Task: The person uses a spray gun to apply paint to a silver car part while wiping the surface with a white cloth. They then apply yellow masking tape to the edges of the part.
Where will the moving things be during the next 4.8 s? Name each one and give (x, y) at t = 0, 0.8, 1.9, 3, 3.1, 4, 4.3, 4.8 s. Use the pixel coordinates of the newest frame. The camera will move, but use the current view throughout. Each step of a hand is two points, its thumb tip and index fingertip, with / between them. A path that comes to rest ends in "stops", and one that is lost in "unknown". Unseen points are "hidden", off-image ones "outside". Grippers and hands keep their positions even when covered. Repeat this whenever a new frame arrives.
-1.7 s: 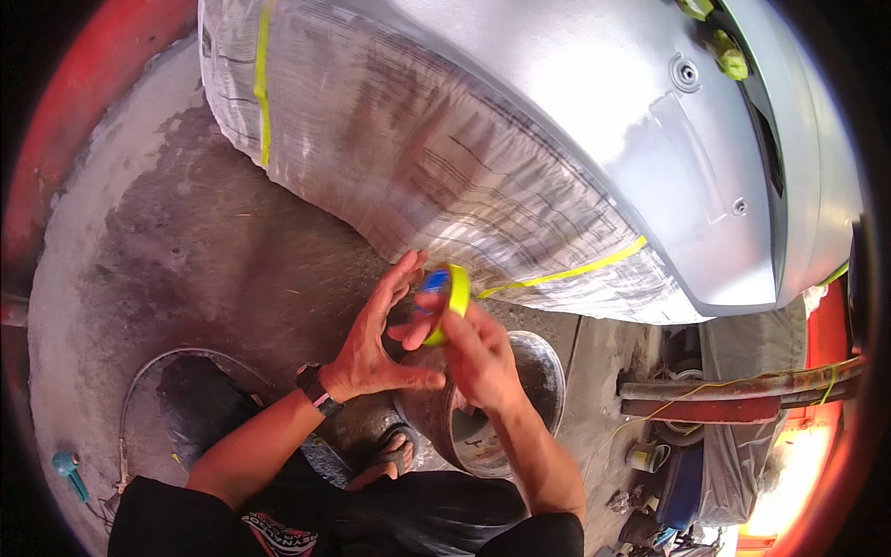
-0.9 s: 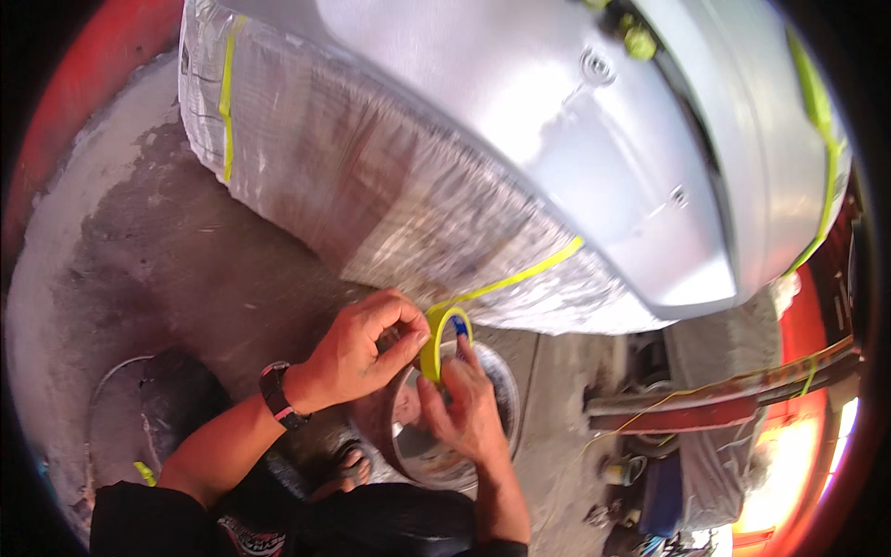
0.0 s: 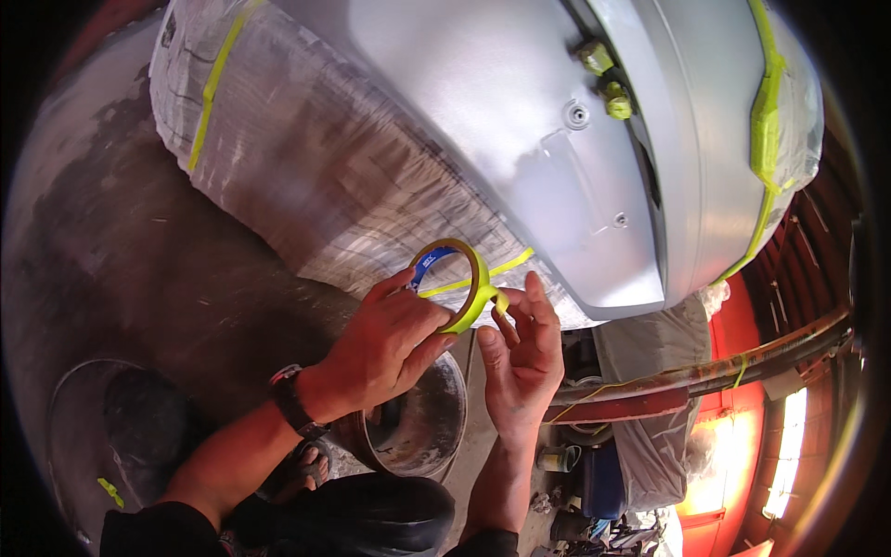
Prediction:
yellow masking tape roll: (448, 285) (420, 280) (528, 159) (529, 122) (533, 120) (540, 109) (537, 117) (542, 119)
short strip of yellow masking tape: hidden (479, 297) (642, 164) (628, 114) stops
left hand: (444, 342)/(447, 326) (429, 299)/(428, 306) (596, 139)/(592, 148) (597, 84)/(583, 88) (601, 83)/(586, 83) (603, 84)/(595, 84) (596, 89)/(588, 84) (607, 107)/(602, 92)
right hand: (478, 328)/(513, 287) (500, 302)/(502, 287) (647, 162)/(647, 169) (626, 164)/(623, 127) (627, 165)/(625, 130) (625, 165)/(630, 126) (623, 170)/(630, 131) (620, 169)/(625, 132)

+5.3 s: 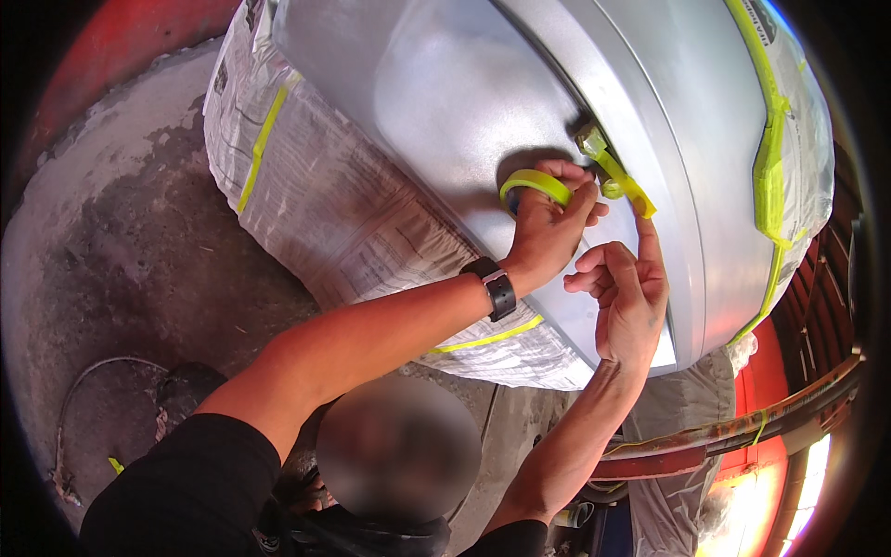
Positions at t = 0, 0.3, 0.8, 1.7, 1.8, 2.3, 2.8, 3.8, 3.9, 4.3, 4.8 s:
yellow masking tape roll: (536, 196) (547, 196) (553, 187) (554, 190) (555, 189) (555, 180) (551, 176) (535, 171) stops
left hand: (594, 189)/(587, 165) (593, 219)/(602, 162) (600, 212)/(605, 160) (605, 197)/(606, 160) (607, 199)/(608, 160) (607, 195)/(611, 164) (597, 193)/(601, 163) (612, 161)/(604, 159) (614, 162)/(603, 161) stops
right hand: (612, 245)/(625, 205) (613, 245)/(626, 204) (618, 244)/(627, 204) (617, 244)/(628, 205) (617, 245)/(629, 205) (620, 242)/(631, 201) (619, 240)/(631, 202) (604, 218)/(617, 192) (629, 211)/(619, 196) (629, 200)/(611, 197) (625, 193)/(612, 189)

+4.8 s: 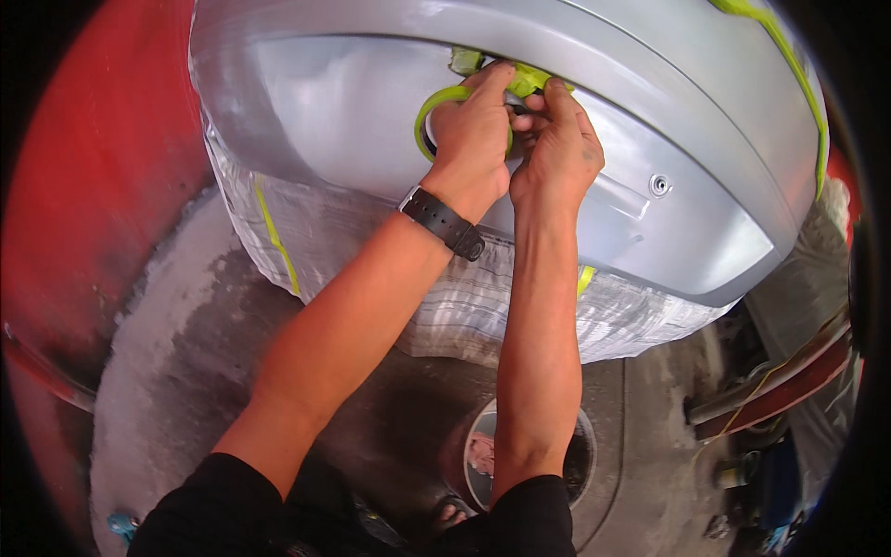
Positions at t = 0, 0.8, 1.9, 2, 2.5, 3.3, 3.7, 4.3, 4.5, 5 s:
yellow masking tape roll: (458, 125) (453, 124) (458, 123) (451, 127) (462, 119) (454, 119) (448, 112) stops
short strip of yellow masking tape: (536, 77) (522, 73) (525, 76) (519, 76) (530, 72) (516, 68) stops
left hand: (506, 66)/(510, 76) (487, 59)/(486, 76) (516, 72)/(506, 71) (508, 68)/(500, 70) (499, 52)/(505, 58) (495, 55)/(502, 59) (523, 72)/(520, 68) (521, 75)/(515, 67) (530, 76)/(524, 71) (532, 72)/(517, 67)
right hand: (555, 82)/(542, 89) (540, 79)/(527, 82) (541, 88)/(528, 87) (540, 86)/(530, 84) (555, 88)/(545, 84) (538, 71)/(533, 69) (535, 74)/(527, 70) (541, 73)/(530, 67) (545, 80)/(531, 72) (543, 78)/(528, 74)

